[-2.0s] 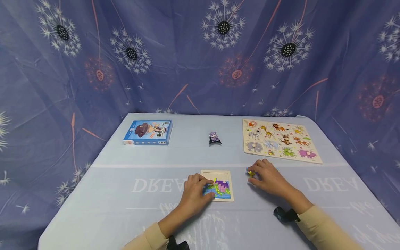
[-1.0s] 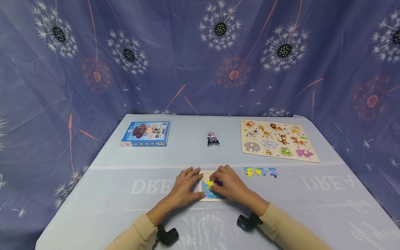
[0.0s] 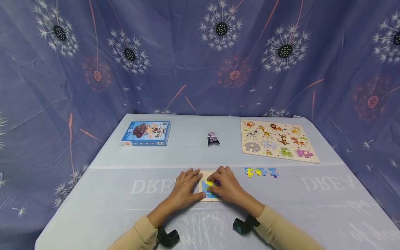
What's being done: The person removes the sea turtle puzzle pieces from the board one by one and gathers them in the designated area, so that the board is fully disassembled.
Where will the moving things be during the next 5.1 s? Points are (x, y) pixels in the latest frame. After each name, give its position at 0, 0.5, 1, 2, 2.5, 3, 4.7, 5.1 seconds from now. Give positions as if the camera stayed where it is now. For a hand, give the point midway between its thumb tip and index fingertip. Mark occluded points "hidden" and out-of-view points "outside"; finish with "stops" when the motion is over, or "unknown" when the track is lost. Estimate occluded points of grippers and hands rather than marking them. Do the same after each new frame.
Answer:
yellow and blue puzzle piece: (208, 184) (208, 184) (208, 184) (208, 183) (208, 183) (210, 181) (252, 182) (252, 182)
right hand: (208, 187) (208, 187) (207, 187) (208, 184) (207, 186) (210, 184) (255, 184) (254, 184)

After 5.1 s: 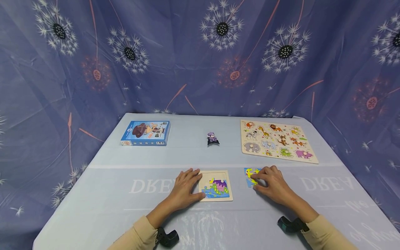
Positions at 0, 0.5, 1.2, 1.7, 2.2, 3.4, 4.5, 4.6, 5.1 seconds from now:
green and purple puzzle piece: (216, 185) (216, 185) (217, 185) (216, 185) (216, 184) (216, 185) (259, 182) (261, 183) (264, 183)
right hand: (254, 185) (240, 185) (218, 187) (216, 187) (217, 187) (217, 186) (264, 185) (266, 185) (268, 185)

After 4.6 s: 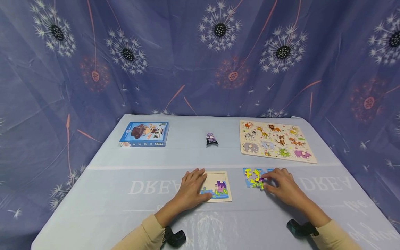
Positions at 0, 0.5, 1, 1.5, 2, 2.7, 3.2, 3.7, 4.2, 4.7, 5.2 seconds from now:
right hand: (265, 185) (267, 185) (266, 185) (242, 188) (228, 187) (225, 187) (225, 187) (223, 187) (223, 187) (223, 187) (231, 184)

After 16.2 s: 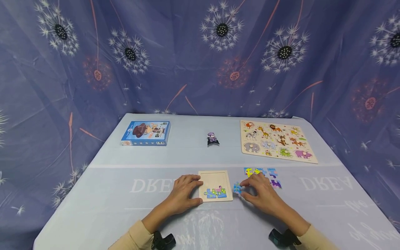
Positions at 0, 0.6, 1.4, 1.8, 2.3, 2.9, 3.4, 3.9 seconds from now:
blue corner puzzle piece: (238, 188) (255, 194) stops
right hand: (242, 193) (260, 198) (255, 198) (236, 196) (216, 195) (213, 196) (217, 195) (217, 195)

